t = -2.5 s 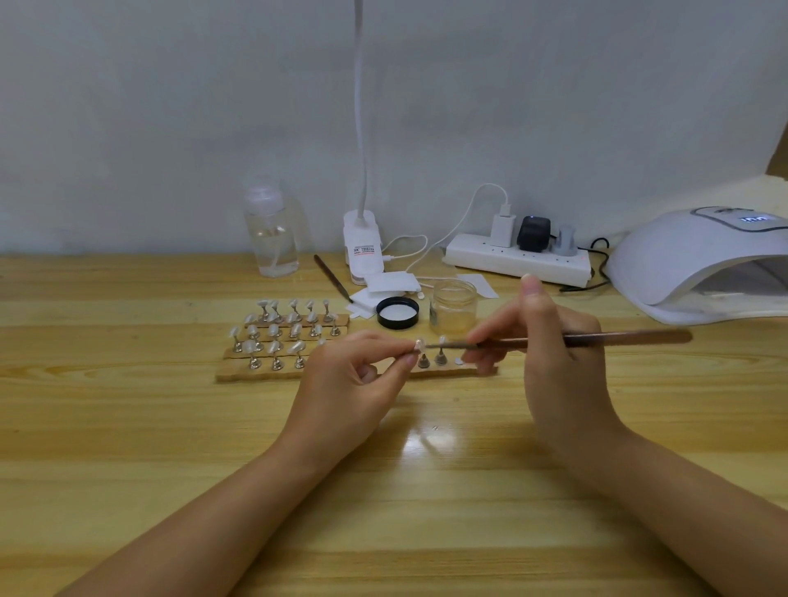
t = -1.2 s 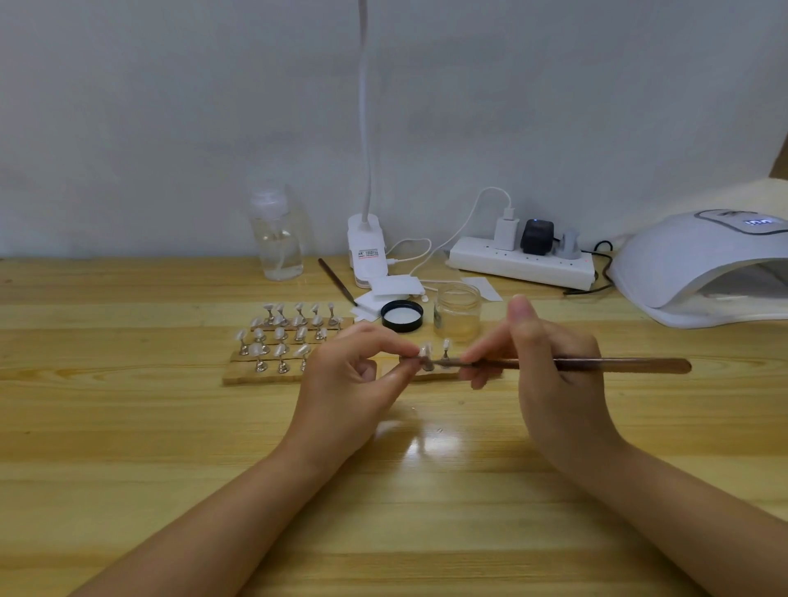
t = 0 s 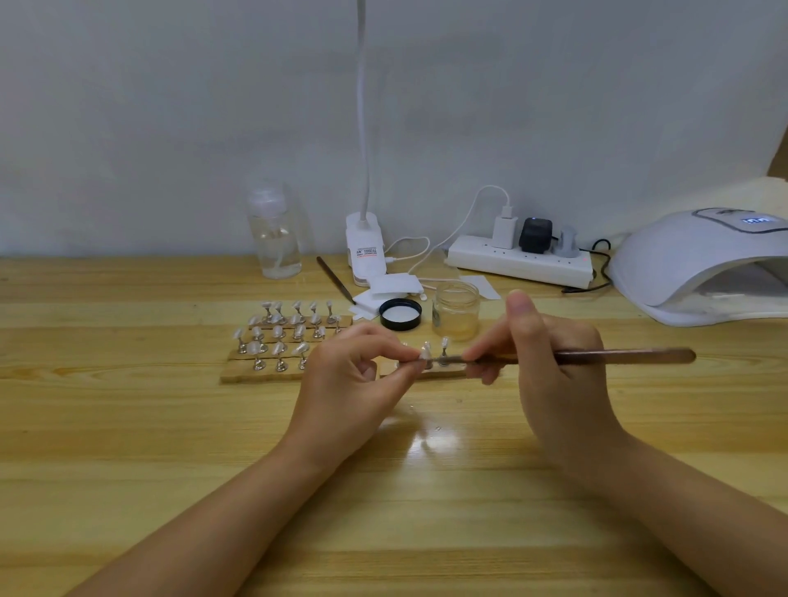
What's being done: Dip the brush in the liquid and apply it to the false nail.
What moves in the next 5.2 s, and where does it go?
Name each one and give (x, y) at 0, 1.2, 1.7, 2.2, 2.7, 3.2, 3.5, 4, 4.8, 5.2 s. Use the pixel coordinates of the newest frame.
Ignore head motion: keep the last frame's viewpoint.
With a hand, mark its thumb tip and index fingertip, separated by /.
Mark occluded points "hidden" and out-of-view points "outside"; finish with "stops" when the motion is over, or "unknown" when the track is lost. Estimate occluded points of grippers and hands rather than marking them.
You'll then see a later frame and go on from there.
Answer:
brown-handled nail brush: (560, 357) (550, 350) (549, 350) (548, 350) (548, 347) (564, 344) (568, 349) (558, 346) stops
left hand: (429, 363)/(432, 352) (428, 368)/(437, 356) (426, 367)/(432, 360) (426, 367)/(429, 359) (430, 362)/(431, 355) (420, 352)/(432, 343) (419, 349)/(431, 336) (417, 356)/(435, 344) (422, 359)/(437, 346) (423, 356)/(435, 339)
right hand: (511, 294)/(459, 348) (501, 286)/(458, 349) (496, 286)/(456, 349) (498, 284)/(454, 349) (506, 285)/(457, 345) (521, 279)/(469, 325) (527, 285)/(463, 341) (512, 287)/(459, 349) (507, 278)/(461, 344) (514, 276)/(464, 328)

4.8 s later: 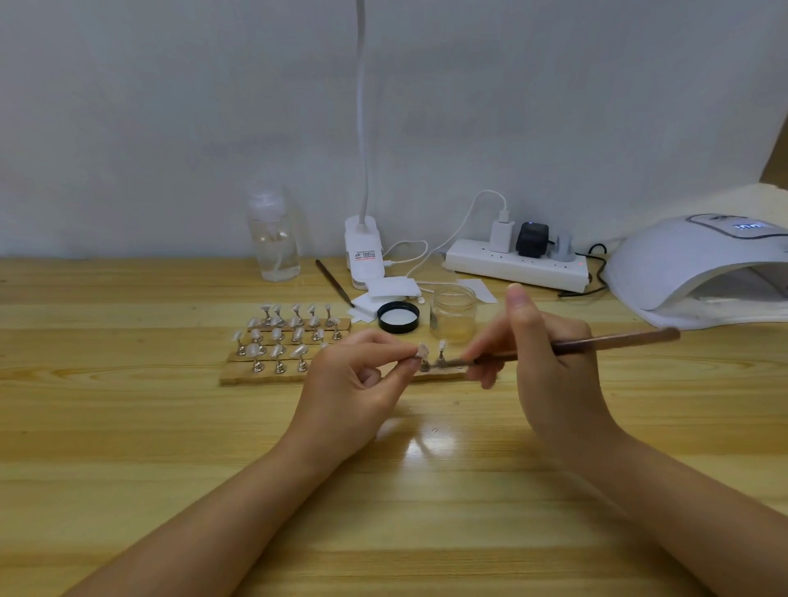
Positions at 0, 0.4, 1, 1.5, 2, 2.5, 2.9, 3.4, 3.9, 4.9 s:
brown-handled nail brush: (554, 350) (553, 347) (544, 348) (566, 350) (539, 358) (572, 351) (495, 371) (502, 370) (508, 363) (542, 347)
false nail on small metal stand: (422, 352) (418, 350) (418, 351) (414, 353) (414, 354) (417, 348) (426, 353) (437, 345) (462, 353) (462, 356)
left hand: (419, 361)/(434, 349) (421, 359)/(432, 342) (421, 358)/(431, 343) (425, 360)/(426, 358) (419, 356)/(417, 355) (426, 357)/(425, 346) (429, 369)/(437, 358) (436, 372)/(439, 344) (413, 367)/(405, 317) (400, 366)/(400, 325)
right hand: (502, 282)/(458, 346) (509, 280)/(461, 331) (506, 286)/(452, 337) (530, 283)/(469, 326) (499, 297)/(446, 348) (548, 270)/(474, 311) (423, 365)/(434, 325) (428, 350)/(447, 326) (454, 354)/(459, 337) (485, 344)/(493, 326)

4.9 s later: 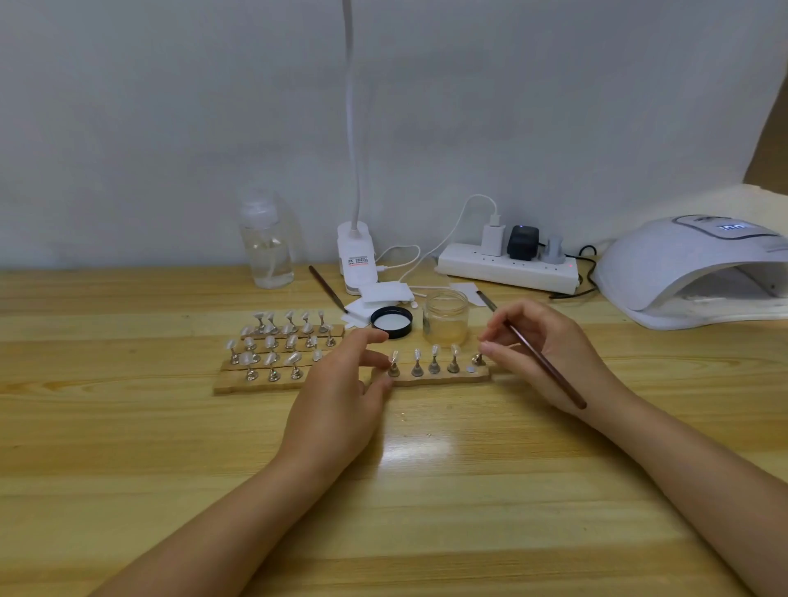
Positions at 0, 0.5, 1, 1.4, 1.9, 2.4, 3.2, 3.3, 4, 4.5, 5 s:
brown-handled nail brush: (532, 350) (477, 388) (551, 290) (478, 264) (515, 249) (547, 273) (538, 374) (526, 373) (535, 365) (543, 359) (545, 358)
false nail on small metal stand: (478, 356) (427, 359) (404, 349) (402, 340) (401, 343) (404, 350) (406, 353) (405, 353) (403, 356) (404, 353) (394, 360)
left hand: (393, 371)/(392, 331) (431, 377)/(442, 342) (406, 360)/(421, 349) (407, 356)/(416, 345) (407, 359)/(416, 348) (404, 362)/(416, 355) (406, 362)/(421, 351) (405, 362)/(422, 352) (405, 364)/(420, 354) (406, 364)/(420, 352) (409, 361)/(407, 364)
right hand: (476, 348)/(484, 329) (416, 368)/(426, 344) (503, 254)/(474, 275) (434, 261)/(460, 284) (479, 229)/(494, 263) (494, 237)/(492, 267) (485, 315)/(448, 360) (477, 317)/(443, 359) (486, 303)/(449, 352) (489, 294)/(457, 358) (493, 300)/(460, 344)

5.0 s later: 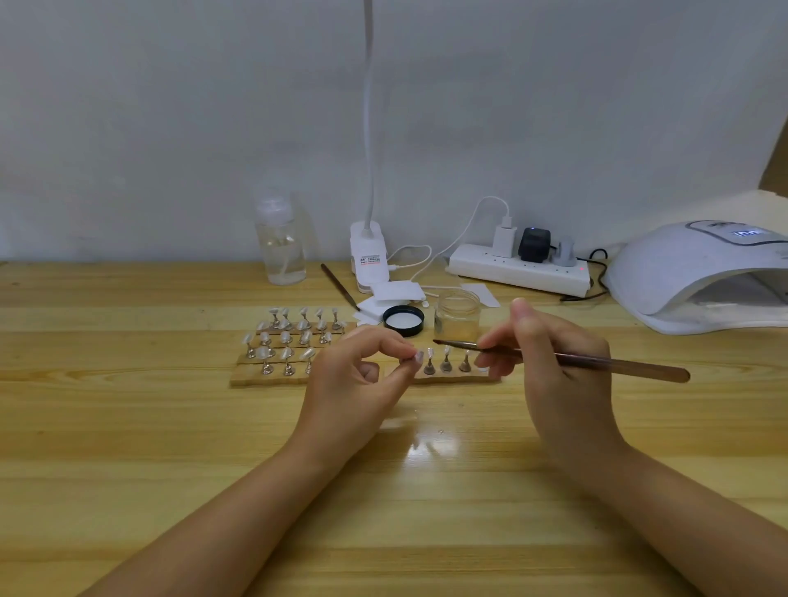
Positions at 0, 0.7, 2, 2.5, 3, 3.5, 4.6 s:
brown-handled nail brush: (561, 358) (539, 370) (542, 365) (547, 363) (544, 364) (554, 360) (539, 363)
left hand: (424, 359)/(422, 361) (425, 359)/(424, 360) (425, 362)/(425, 361) (425, 362)/(428, 360) (421, 357)/(434, 348) (423, 358)/(430, 340) (421, 351)/(431, 338)
right hand: (511, 301)/(477, 343) (492, 314)/(453, 351) (498, 309)/(458, 351) (502, 306)/(462, 348) (503, 307)/(458, 350) (509, 300)/(465, 346) (498, 310)/(456, 348)

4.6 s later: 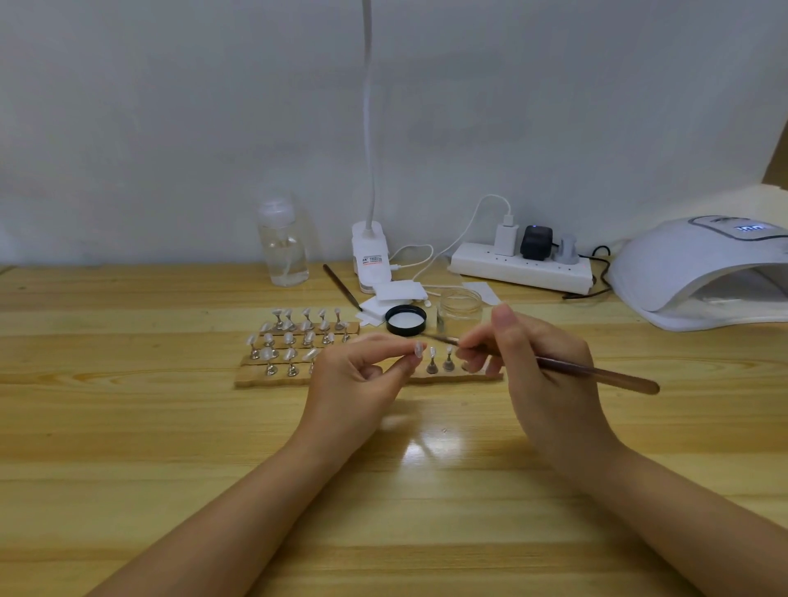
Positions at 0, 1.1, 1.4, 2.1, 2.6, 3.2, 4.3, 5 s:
right hand: (499, 309)/(457, 347) (485, 320)/(453, 365) (488, 319)/(453, 362) (497, 310)/(461, 355) (499, 309)/(460, 351) (499, 306)/(465, 353) (500, 309)/(461, 349) (501, 312)/(458, 344)

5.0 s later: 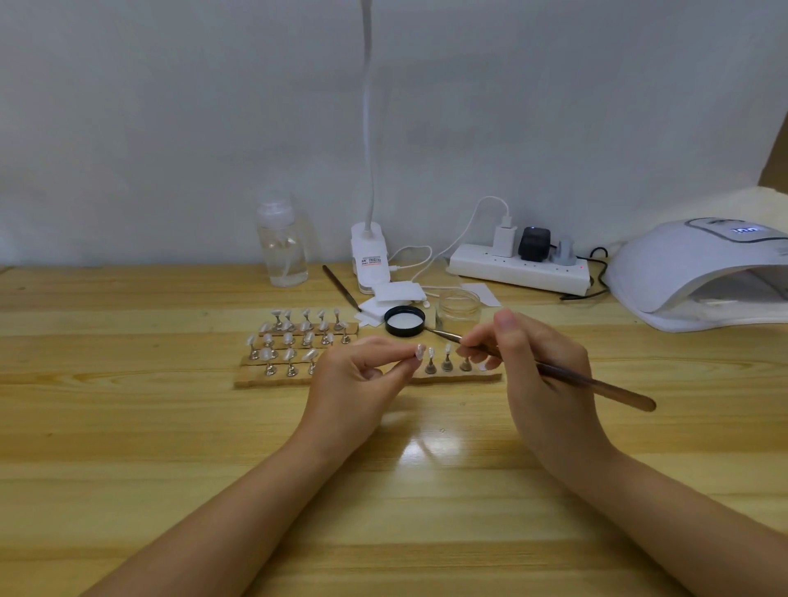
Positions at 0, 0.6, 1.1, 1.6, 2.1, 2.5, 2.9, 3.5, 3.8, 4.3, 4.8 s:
brown-handled nail brush: (540, 367) (537, 365) (557, 361) (497, 378) (539, 347) (532, 356) (557, 275) (513, 252) (544, 252) (534, 386) (525, 405)
false nail on small metal stand: (465, 364) (465, 364) (465, 364) (465, 364) (465, 364) (465, 364) (471, 356) (476, 353) (480, 352) (468, 355) (456, 357)
false nail on small metal stand: (420, 352) (425, 352) (425, 354) (436, 363) (484, 335) (483, 359) (488, 360) (489, 359) (490, 358) hidden hidden
left hand: (424, 360)/(434, 344) (423, 362)/(433, 349) (424, 362)/(436, 349) (443, 376)/(448, 354) (431, 365)/(418, 303) (420, 368)/(411, 306) (414, 376)/(414, 318) (414, 378)/(417, 323) (415, 378)/(419, 325) (420, 379)/(426, 345) (420, 378)/(425, 359)
right hand: (499, 312)/(456, 344) (485, 311)/(455, 350) (534, 298)/(471, 334) (428, 369)/(439, 350) (476, 338)/(486, 324) (474, 356)/(482, 346) (518, 230)/(486, 266) (482, 226)/(492, 268) (522, 222)/(517, 261) (480, 335)/(454, 356) (475, 345)/(447, 379)

